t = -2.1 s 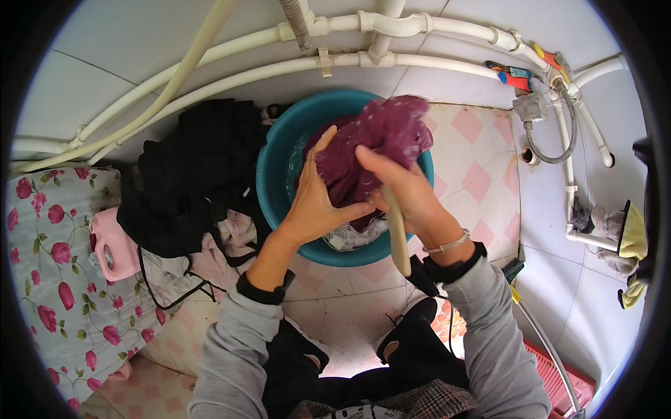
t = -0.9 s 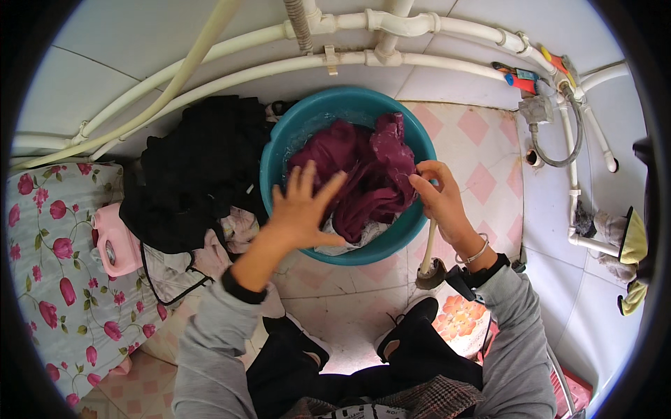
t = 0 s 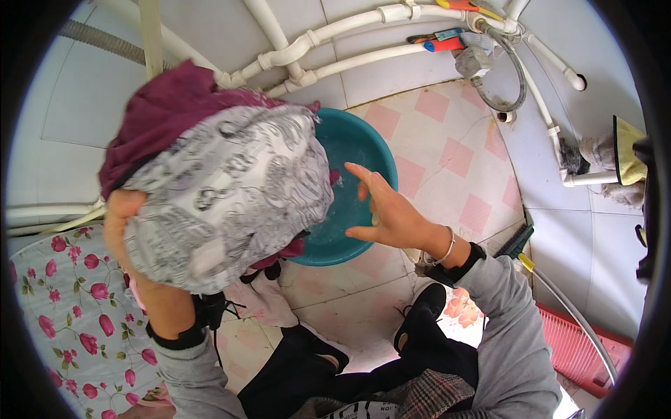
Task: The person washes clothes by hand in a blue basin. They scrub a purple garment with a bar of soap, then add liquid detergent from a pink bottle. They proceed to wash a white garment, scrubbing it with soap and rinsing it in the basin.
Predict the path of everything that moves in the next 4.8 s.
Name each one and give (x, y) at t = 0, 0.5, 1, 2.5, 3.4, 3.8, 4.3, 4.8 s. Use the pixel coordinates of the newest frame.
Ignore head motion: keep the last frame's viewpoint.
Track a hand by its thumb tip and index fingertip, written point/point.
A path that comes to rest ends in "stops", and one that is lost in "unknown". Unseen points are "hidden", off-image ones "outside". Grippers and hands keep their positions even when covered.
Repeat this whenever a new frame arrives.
purple garment with printed white lining: (215, 176) (182, 183) (177, 208) (218, 266) (260, 252) (197, 282) hidden hidden
pale yellow soap bar: (408, 234) (415, 240) (420, 235) (269, 302) (299, 184) (526, 287) hidden hidden
left hand: (137, 198)/(147, 192) (78, 209)/(120, 160) (102, 236)/(119, 202) (177, 273)/(188, 251) (249, 254)/(240, 237) (174, 304)/(163, 286) unknown
right hand: (355, 236)/(349, 169) (370, 211)/(380, 144) (374, 208)/(377, 147) (215, 275)/(218, 251) (247, 122)/(255, 128) (269, 82)/(284, 95) unknown

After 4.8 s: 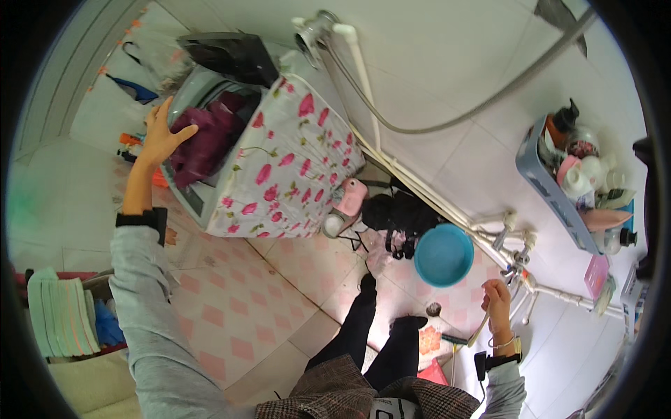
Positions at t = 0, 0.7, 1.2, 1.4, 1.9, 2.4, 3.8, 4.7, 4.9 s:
pale yellow soap bar: (479, 329) (457, 272) (458, 258) (474, 268) (500, 273) (489, 267) (390, 201) (377, 215) (377, 215)
black garment: (396, 212) (396, 212) (396, 212) (403, 209) (344, 218) (372, 213) (436, 251) (444, 258) (409, 236)
left hand: (190, 126)/(172, 100) (456, 287)/(454, 282) (427, 244)/(437, 233) (408, 212)/(411, 206) (321, 213)/(332, 204) (374, 219)/(375, 205) (386, 204)/(388, 205) (427, 266)/(437, 245) (395, 247)/(400, 241)
right hand: (489, 286)/(486, 289) (470, 247)/(466, 254) (455, 250)/(454, 251) (472, 259)/(470, 261) (499, 263)/(498, 264) (486, 258)/(484, 259) (445, 269)/(451, 247) (447, 267)/(448, 255) (422, 260)/(426, 246)

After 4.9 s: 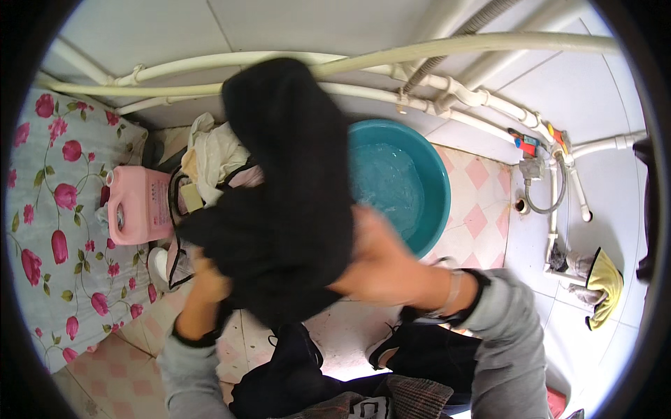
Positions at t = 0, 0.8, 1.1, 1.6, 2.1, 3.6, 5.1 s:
black garment: (283, 204) (253, 264) stops
pink detergent bottle: (139, 204) (139, 204) (135, 207) (140, 262) (356, 279) (414, 241) (291, 309)
left hand: (244, 255)/(248, 232) (130, 237)/(115, 239) (131, 212)/(117, 206) (92, 281)/(82, 248) (317, 281)/(310, 248) (404, 188)/(380, 186) (214, 343)/(199, 306)

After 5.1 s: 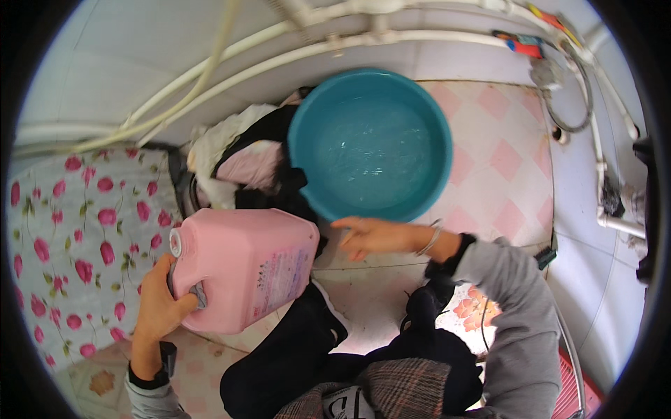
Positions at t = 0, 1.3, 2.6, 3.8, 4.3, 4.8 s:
pink detergent bottle: (243, 267) (203, 310) stops
white garment: (222, 147) (215, 156) (363, 162) (353, 158) (360, 157) (364, 157)
beige bra: (193, 160) (194, 163) (242, 166) hidden (207, 36) (207, 36)
left hand: (188, 297)/(182, 269) (202, 166)/(197, 167) (297, 158)/(280, 131) unknown
right hand: (346, 247)/(335, 226) (320, 165)/(318, 169) (419, 144)/(409, 100) (382, 181)/(381, 165) (388, 169)/(379, 124) (397, 180)/(383, 147)

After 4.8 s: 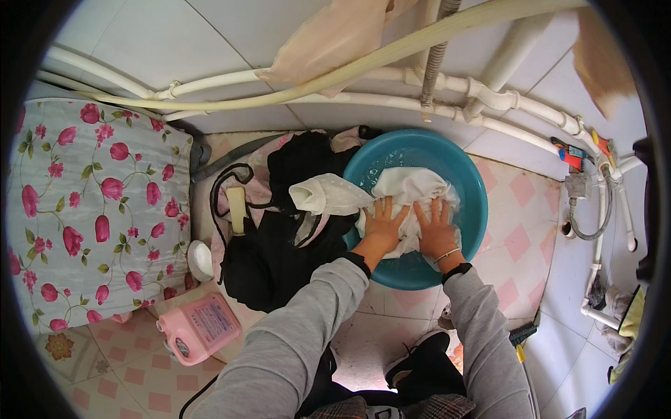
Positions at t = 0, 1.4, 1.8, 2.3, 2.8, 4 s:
white garment: (393, 206) (413, 215) (433, 223) (407, 219) (406, 221) (427, 180)
left hand: (402, 240)/(408, 206) (397, 230)/(407, 201) (454, 240)/(450, 236) (392, 232)/(412, 206) (415, 221)/(412, 202) (367, 145)/(357, 141)
right hand: (419, 238)/(417, 204) (412, 239)/(423, 207) (450, 199)/(440, 192) (434, 243)/(427, 214) (433, 191)/(423, 198) (507, 172)/(505, 160)

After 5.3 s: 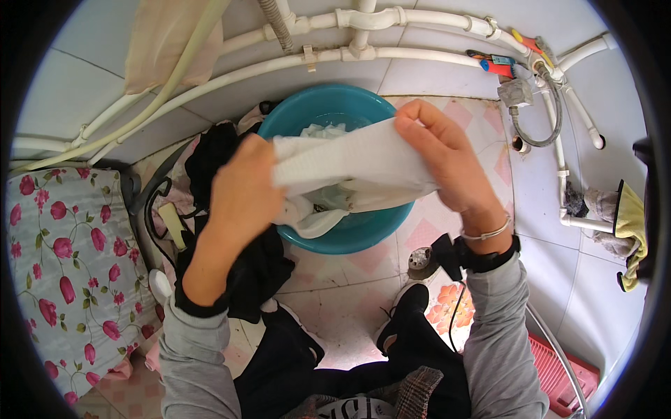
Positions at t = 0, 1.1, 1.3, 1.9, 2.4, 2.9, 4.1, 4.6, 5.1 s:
white garment: (344, 171) (330, 170) (316, 171) (336, 185) (338, 162) (366, 169) (331, 194) (326, 196) (324, 193)
left hand: (282, 178)/(284, 149) (339, 149)/(350, 148) (307, 150)/(311, 143) (353, 166)/(369, 155) (223, 127)/(248, 120) (378, 202)/(363, 147) (358, 189)/(366, 166) (298, 172)/(325, 163) (277, 151)/(328, 146)
right hand: (398, 121)/(397, 129) (342, 217)/(329, 176) (350, 177)/(348, 169) (347, 189)/(320, 174) (430, 158)/(423, 129) (386, 175)/(367, 142) (322, 249)/(306, 213) (314, 252)/(308, 229) (312, 232)/(316, 225)

